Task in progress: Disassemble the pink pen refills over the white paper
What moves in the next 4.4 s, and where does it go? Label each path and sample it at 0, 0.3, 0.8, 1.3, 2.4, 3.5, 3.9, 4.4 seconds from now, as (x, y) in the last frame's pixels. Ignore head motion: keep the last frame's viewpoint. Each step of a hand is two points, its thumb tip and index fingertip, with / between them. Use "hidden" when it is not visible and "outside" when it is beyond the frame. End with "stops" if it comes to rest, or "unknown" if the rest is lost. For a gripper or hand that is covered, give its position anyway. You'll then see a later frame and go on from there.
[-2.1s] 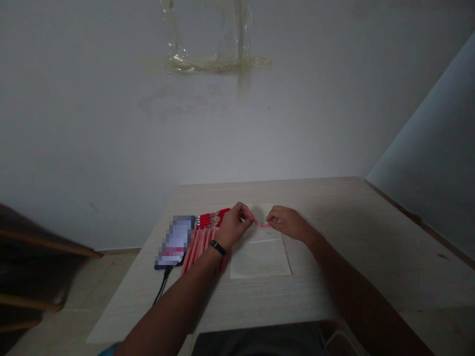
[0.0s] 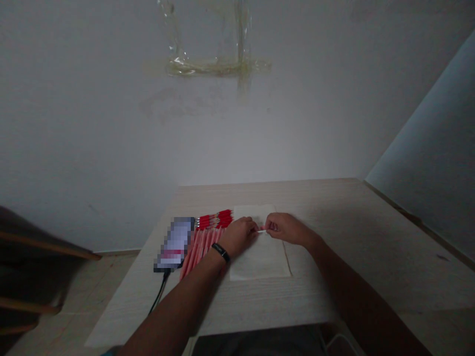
pink pen grip section: (265, 227) (265, 227) (265, 227) (265, 227) (270, 223) (271, 218) (265, 225) (265, 225)
thin white pen refill: (260, 231) (253, 219) (257, 222) (259, 225) (258, 225) (258, 223) (257, 227) (255, 226)
left hand: (255, 233)/(258, 235) (248, 225)/(248, 225) (253, 227)/(249, 229) (250, 229)/(250, 229) (251, 228)/(250, 228) (252, 227)/(250, 228) (253, 231)/(259, 221) (261, 230)/(259, 212)
right hand: (269, 231)/(268, 231) (269, 228)/(273, 228) (271, 234)/(272, 234) (275, 223)/(275, 223) (272, 222)/(272, 223) (274, 218)/(273, 219) (264, 228)/(263, 227) (263, 229)/(261, 227)

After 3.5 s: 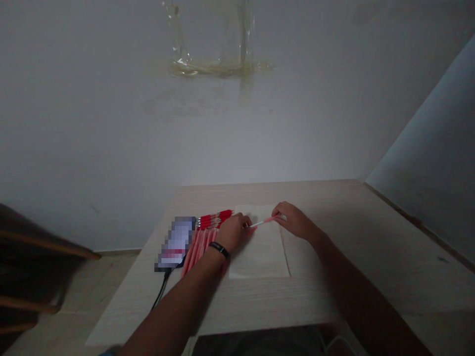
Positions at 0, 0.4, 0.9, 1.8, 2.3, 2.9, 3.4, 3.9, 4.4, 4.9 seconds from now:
left hand: (253, 227)/(251, 228) (254, 231)/(260, 221) (262, 230)/(260, 212) (248, 229)/(252, 224) (249, 227)/(252, 221) (251, 227)/(257, 225) stops
right hand: (275, 218)/(274, 219) (265, 228)/(264, 228) (264, 229)/(262, 228) (275, 219)/(272, 218) (277, 218)/(274, 218) (268, 222)/(267, 222) (269, 226)/(269, 218) (271, 220)/(273, 223) (269, 222)/(272, 221) (271, 218)/(276, 227)

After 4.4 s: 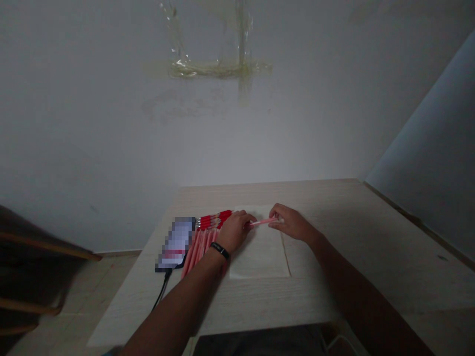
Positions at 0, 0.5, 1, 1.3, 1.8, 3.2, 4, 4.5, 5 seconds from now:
pink pen barrel: hidden hidden hidden (258, 224) (240, 214) (244, 212) (245, 211) (244, 209) (269, 207)
pink pen grip section: (272, 221) (269, 221) (268, 220) (269, 219) (265, 215) (264, 219) (264, 221) (263, 219) (251, 210)
left hand: (251, 226)/(257, 224) (251, 226)/(257, 224) (253, 221)/(256, 221) (260, 228)/(261, 224) (253, 214)/(252, 215) (254, 214)/(256, 216) (253, 213)/(255, 215) (253, 212)/(255, 214) (251, 212)/(249, 212)
right hand: (269, 222)/(272, 221) (271, 218)/(276, 227) (270, 216)/(277, 230) (271, 214)/(277, 226) (269, 223)/(267, 220) (269, 222)/(268, 222) (268, 224)/(268, 224) (267, 226)/(267, 223) (278, 208)/(278, 208)

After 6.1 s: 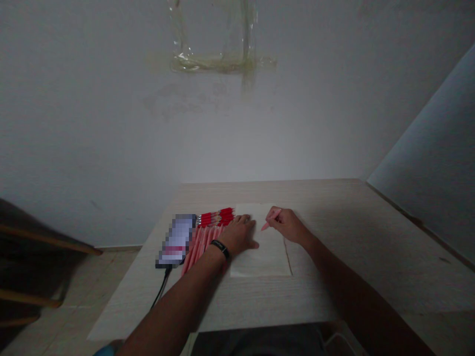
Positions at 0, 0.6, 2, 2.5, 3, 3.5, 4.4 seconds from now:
pink pen barrel: (274, 216) (284, 204) (244, 206) (247, 207) (255, 215) (260, 212) (284, 219)
pink pen grip section: (265, 226) (270, 210) (264, 211) (265, 213) (268, 226) (271, 226) (291, 234)
left hand: (257, 248)/(257, 225) (257, 246)/(257, 224) (246, 205)/(249, 206) (248, 206)/(251, 207) (259, 214)/(259, 217) (263, 221)/(262, 213) (259, 246)/(263, 227)
right hand: (267, 219)/(269, 226) (276, 206)/(279, 206) (273, 214)/(267, 213) (273, 215)/(269, 215) (269, 221)/(268, 222) (269, 225)/(270, 224) (291, 225)/(292, 231)

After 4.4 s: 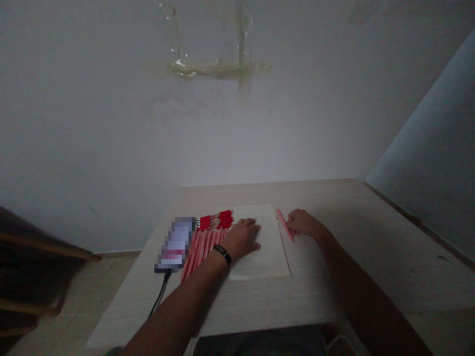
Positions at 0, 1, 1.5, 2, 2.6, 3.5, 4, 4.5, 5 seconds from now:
pink pen: hidden hidden hidden hidden hidden hidden (242, 245) (247, 229) (257, 209)
left hand: (258, 248)/(261, 229) (259, 243)/(260, 227) (258, 247)/(260, 229) (259, 245)/(261, 229) (230, 232)/(232, 227) (227, 232)/(233, 228) (240, 218)/(243, 224) (237, 211)/(240, 212) (238, 211)/(237, 211)
right hand: (289, 226)/(290, 232) (284, 227)/(288, 229) (282, 226)/(286, 229) (282, 224)/(286, 227) (281, 222)/(286, 226) (280, 221)/(287, 226) (275, 228)/(276, 229) (270, 242)/(267, 231) (284, 223)/(284, 224)

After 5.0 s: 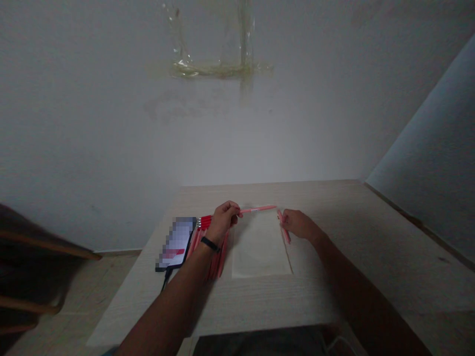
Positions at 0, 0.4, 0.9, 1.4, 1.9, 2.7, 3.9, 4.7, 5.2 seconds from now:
pink pen: (258, 209) (259, 208) (262, 218) (260, 222) (260, 219) (261, 219) (257, 217) stops
left hand: (239, 211)/(238, 211) (242, 211)/(241, 211) (254, 221)/(255, 217) (255, 223)/(257, 226) (257, 221)/(257, 221) (256, 220)/(258, 219) (253, 217)/(253, 209) (254, 219)/(254, 212) (248, 221)/(250, 215)
right hand: (284, 224)/(285, 224) (280, 213)/(283, 217) (272, 215)/(274, 224) (269, 217)/(271, 226) (269, 218)/(270, 225) (269, 218)/(271, 223) (267, 221)/(266, 219) (270, 226)/(261, 222) (276, 224)/(267, 221)

